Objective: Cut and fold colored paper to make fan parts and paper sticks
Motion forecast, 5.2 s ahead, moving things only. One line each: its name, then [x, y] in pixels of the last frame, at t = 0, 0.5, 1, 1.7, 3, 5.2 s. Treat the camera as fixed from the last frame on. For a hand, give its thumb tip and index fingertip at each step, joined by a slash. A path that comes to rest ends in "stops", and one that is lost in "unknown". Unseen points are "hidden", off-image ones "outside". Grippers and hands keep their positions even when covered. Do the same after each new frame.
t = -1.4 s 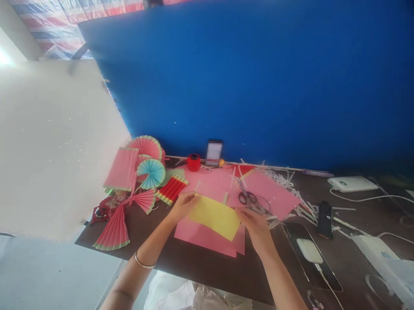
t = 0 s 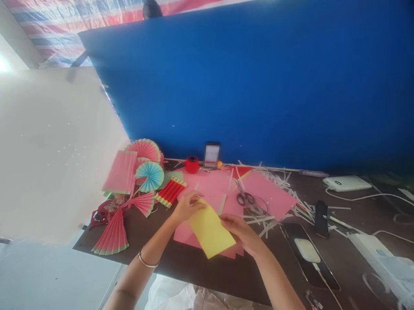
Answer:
yellow paper sheet: [211, 229] [209, 231] [207, 230] [208, 223] [207, 217] [206, 209]
left hand: [206, 205]/[204, 198] [208, 209]/[206, 199] [208, 209]/[206, 199] [204, 205]/[202, 195] [193, 200]/[194, 196] [199, 209]/[200, 206]
right hand: [221, 221]/[215, 220] [218, 231]/[212, 230] [219, 228]/[211, 222] [219, 213]/[223, 212] [231, 211]/[234, 209] [223, 206]/[221, 208]

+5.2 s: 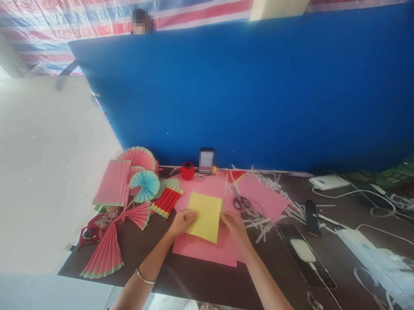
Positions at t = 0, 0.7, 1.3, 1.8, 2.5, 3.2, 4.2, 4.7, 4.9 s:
yellow paper sheet: [204, 217] [198, 210] [188, 202] [192, 206] [195, 207] [188, 199] stops
black-handled scissors: [239, 199] [239, 199] [239, 199] [239, 199] [242, 198] hidden [212, 221] stops
left hand: [198, 217]/[198, 214] [192, 212]/[193, 207] [184, 205]/[184, 202] [187, 207]/[187, 204] [188, 209]/[190, 205] [186, 207]/[183, 199] stops
right hand: [221, 213]/[219, 215] [250, 205]/[247, 201] [254, 287]/[227, 292] unknown

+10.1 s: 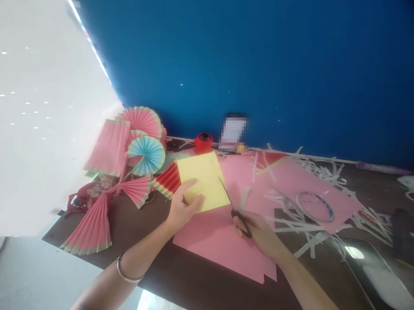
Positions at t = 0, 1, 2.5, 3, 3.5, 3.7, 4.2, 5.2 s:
yellow paper sheet: [203, 183] [206, 185] [210, 189] [211, 190] [212, 192] [213, 192] [213, 194] [220, 200]
black-handled scissors: [234, 211] [235, 210] [237, 211] [238, 210] [238, 209] [238, 209] [238, 208] [242, 206]
left hand: [201, 195]/[196, 182] [203, 198]/[199, 184] [206, 202]/[203, 187] [207, 203]/[204, 188] [208, 205]/[207, 190] [208, 205]/[207, 190] [209, 207]/[208, 192] [213, 214]/[213, 199]
right hand: [233, 215]/[239, 226] [233, 213]/[238, 225] [234, 214]/[243, 226] [234, 213]/[243, 226] [237, 216]/[245, 225] [236, 215]/[245, 225] [236, 214]/[245, 225] [239, 208]/[239, 219]

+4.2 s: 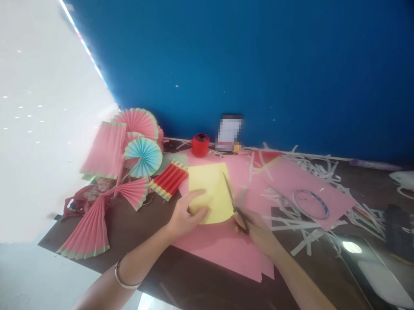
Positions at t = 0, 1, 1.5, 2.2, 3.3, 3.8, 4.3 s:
yellow paper sheet: [210, 194] [217, 200] [215, 200] [186, 176] [194, 182] stops
black-handled scissors: [235, 208] [239, 206] [242, 204] [233, 216] stops
left hand: [206, 207]/[205, 193] [210, 214]/[210, 199] [209, 213]/[210, 197] [188, 188]/[181, 177] [196, 194]/[189, 181] stops
right hand: [233, 213]/[242, 225] [235, 207]/[236, 219] [241, 204]/[244, 221] [232, 218]/[242, 233] [229, 216]/[237, 232] [228, 216]/[236, 231] [229, 216]/[240, 230]

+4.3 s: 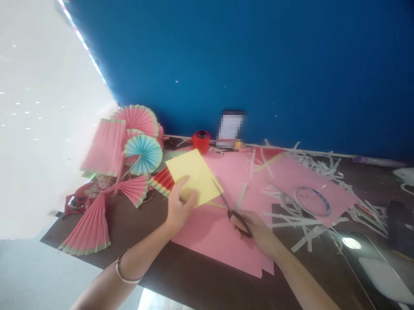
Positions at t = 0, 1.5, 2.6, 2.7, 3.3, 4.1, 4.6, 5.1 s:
yellow paper sheet: [193, 178] [193, 178] [199, 182] [200, 183] [204, 186] [209, 192] [212, 195] [216, 200]
black-handled scissors: [231, 212] [231, 211] [230, 211] [231, 211] [232, 210] [234, 209] [235, 208] [237, 206]
left hand: [195, 190]/[188, 177] [195, 190]/[188, 178] [200, 195]/[194, 182] [201, 197]/[195, 182] [205, 200]/[200, 185] [209, 206]/[205, 191] [212, 211]/[209, 194] [214, 215]/[212, 197]

